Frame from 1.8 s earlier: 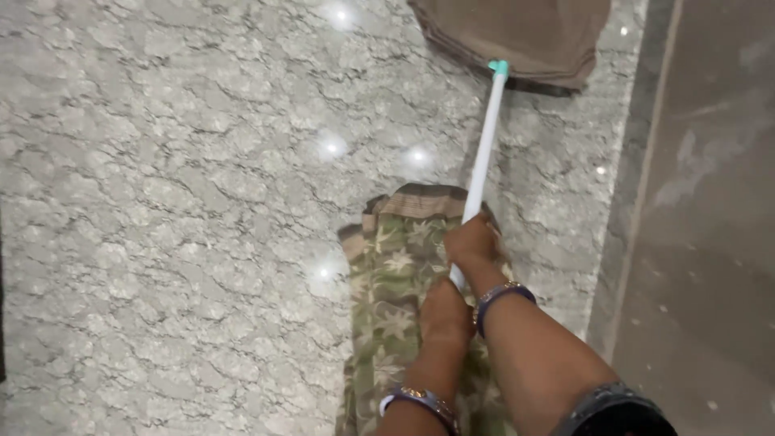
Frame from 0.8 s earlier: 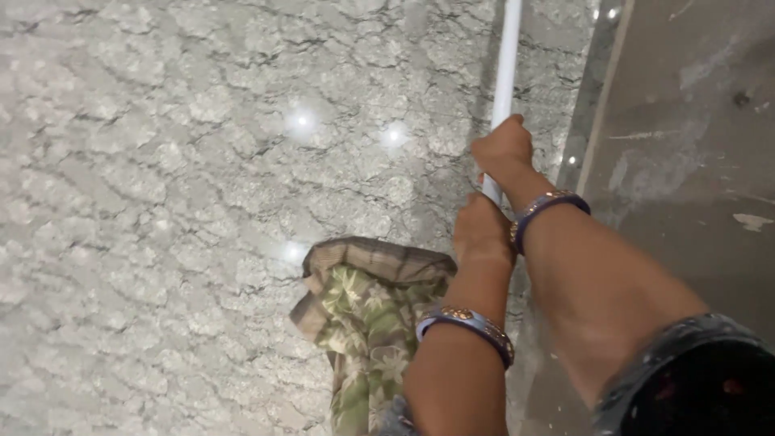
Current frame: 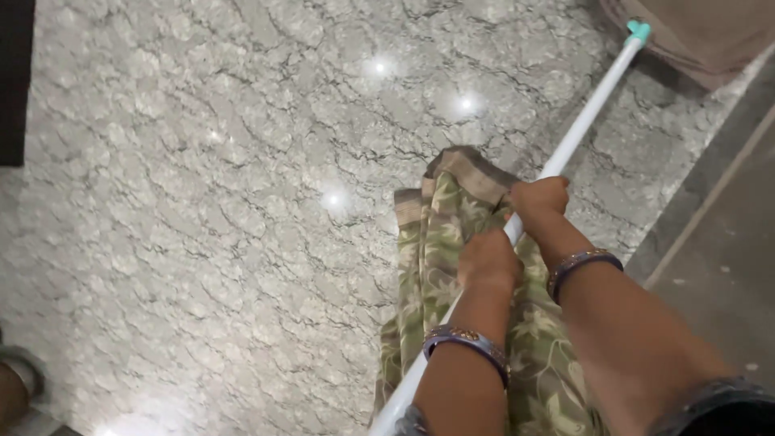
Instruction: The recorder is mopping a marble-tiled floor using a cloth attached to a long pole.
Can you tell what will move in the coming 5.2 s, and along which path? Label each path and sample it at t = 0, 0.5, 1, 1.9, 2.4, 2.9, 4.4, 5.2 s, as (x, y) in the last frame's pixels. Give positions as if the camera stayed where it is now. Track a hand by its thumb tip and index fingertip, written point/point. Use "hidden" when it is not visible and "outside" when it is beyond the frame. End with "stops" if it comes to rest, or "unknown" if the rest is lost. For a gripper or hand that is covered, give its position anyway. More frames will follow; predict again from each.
white-handled mop with brown cloth: (598, 97) outside outside outside outside outside outside outside
left hand: (510, 264)/(499, 244) (570, 105)/(555, 98) (514, 132)/(498, 128) (406, 174)/(401, 165) outside (400, 39)/(393, 37) outside outside
right hand: (511, 186)/(538, 183) (566, 30)/(587, 29) (499, 62)/(533, 47) (408, 106)/(436, 93) outside outside outside outside

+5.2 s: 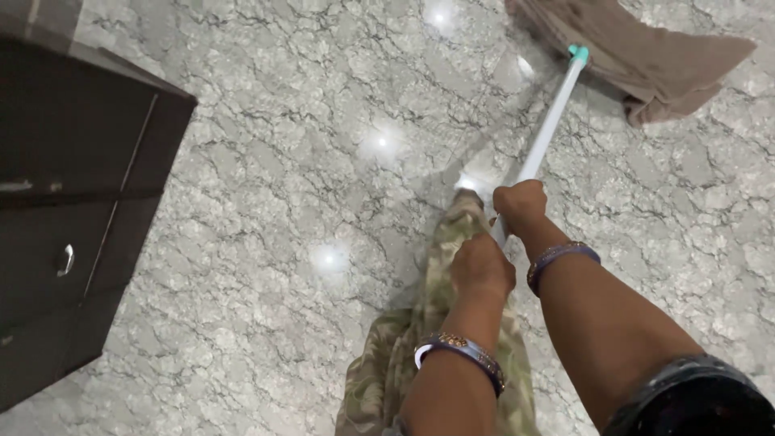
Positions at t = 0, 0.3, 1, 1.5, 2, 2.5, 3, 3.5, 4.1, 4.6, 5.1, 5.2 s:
white-handled mop with brown cloth: (559, 103) (599, 6) outside outside outside outside outside outside outside outside outside outside
left hand: (502, 272)/(491, 254) (524, 166)/(512, 158) (529, 105)/(512, 96) (491, 51)/(483, 49) outside outside outside outside outside outside outside outside
right hand: (500, 198)/(513, 200) (527, 110)/(542, 113) (531, 60)/(551, 68) (500, 23)/(503, 33) outside outside outside outside outside outside outside outside

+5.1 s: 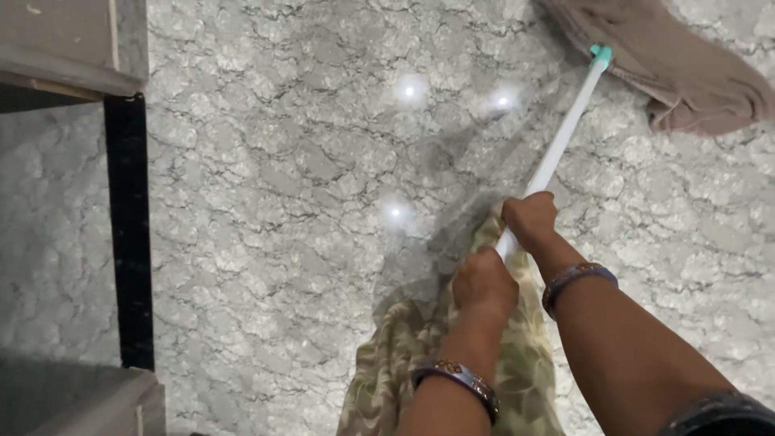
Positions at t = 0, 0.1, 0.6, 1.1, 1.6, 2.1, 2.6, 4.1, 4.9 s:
white-handled mop with brown cloth: (575, 111) (585, 84) outside outside outside outside outside outside outside
left hand: (503, 275)/(492, 261) (507, 248)/(496, 235) (620, 65)/(599, 58) (537, 126)/(520, 115) (518, 83)/(503, 74) outside outside outside outside
right hand: (511, 210)/(529, 209) (517, 179)/(542, 177) (603, 19)/(610, 30) (537, 76)/(558, 81) (520, 45)/(532, 58) outside outside outside outside

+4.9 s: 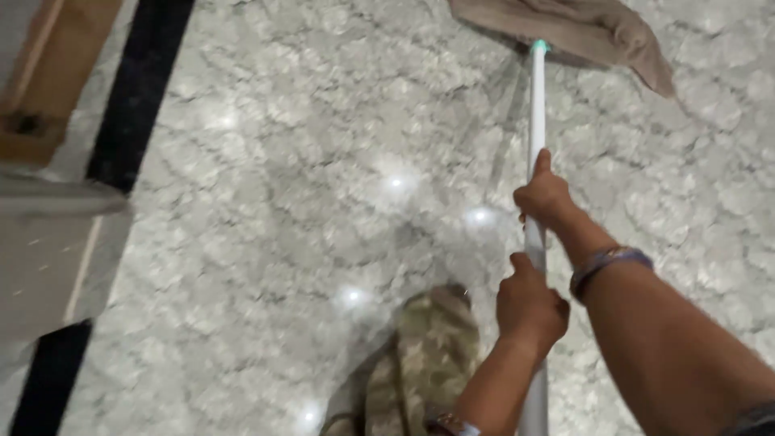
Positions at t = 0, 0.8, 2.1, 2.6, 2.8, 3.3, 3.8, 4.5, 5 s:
white-handled mop with brown cloth: (538, 103) (469, 123) (384, 29) (298, 192) (272, 224) (239, 108) (241, 46) (201, 291) (204, 240)
left hand: (557, 297)/(521, 269) (466, 309)/(442, 285) (407, 193)/(382, 185) (327, 375)/(305, 355) (299, 424)/(279, 401) (274, 290)/(267, 274) (292, 198)/(276, 191) outside/(227, 435) (278, 406)/(263, 391)
right hand: (525, 194)/(553, 148) (457, 203)/(482, 171) (399, 118)/(423, 71) (318, 260)/(348, 218) (302, 298)/(323, 251) (286, 192)/(303, 140) (298, 122)/(312, 68) (250, 349)/(264, 298) (262, 295)/(267, 239)

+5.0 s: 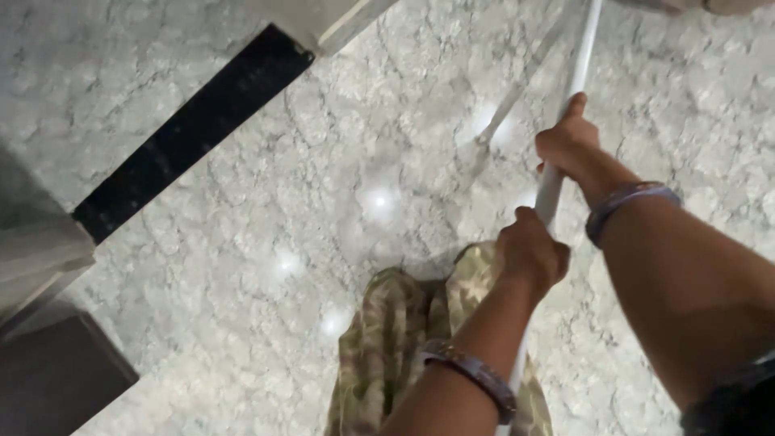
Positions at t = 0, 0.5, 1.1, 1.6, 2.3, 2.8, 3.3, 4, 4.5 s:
white-handled mop with brown cloth: (585, 48) (621, 52) (569, 254) (639, 208) (731, 222) (583, 344) (662, 340) (747, 340) (569, 412)
left hand: (556, 251)/(526, 229) (612, 231)/(574, 208) (512, 424)/(494, 382) (566, 354)/(550, 322) (653, 385)/(625, 342) outside outside/(535, 428) outside/(616, 431) outside
right hand: (549, 144)/(592, 92) (584, 126)/(620, 79) (525, 309)/(574, 271) (581, 251)/(635, 214) (655, 268)/(721, 242) (513, 363)/(563, 349) (573, 360)/(630, 347) (645, 353)/(707, 343) (487, 412)/(539, 407)

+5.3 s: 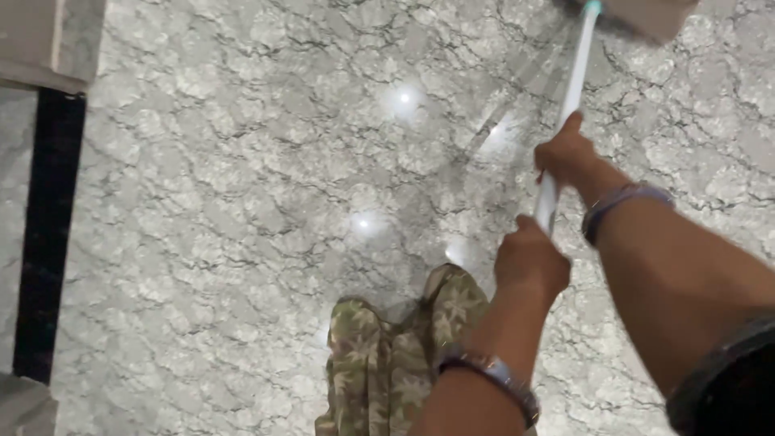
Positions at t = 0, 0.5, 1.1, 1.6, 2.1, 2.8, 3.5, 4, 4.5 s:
white-handled mop with brown cloth: (580, 63) (574, 95) (474, 291) (546, 224) (607, 161) (428, 320) (421, 227) (385, 209) (303, 337)
left hand: (554, 257)/(527, 234) (548, 283)/(521, 258) outside (498, 420)/(480, 388) (573, 337)/(546, 308) outside (406, 398)/(389, 374) (382, 384)/(367, 357) outside
right hand: (541, 158)/(587, 114) (537, 180)/(586, 134) (445, 354)/(489, 315) (503, 296)/(552, 260) (564, 229)/(612, 191) (412, 363)/(452, 322) (420, 281)/(459, 237) (400, 258)/(438, 212) (321, 375)/(351, 329)

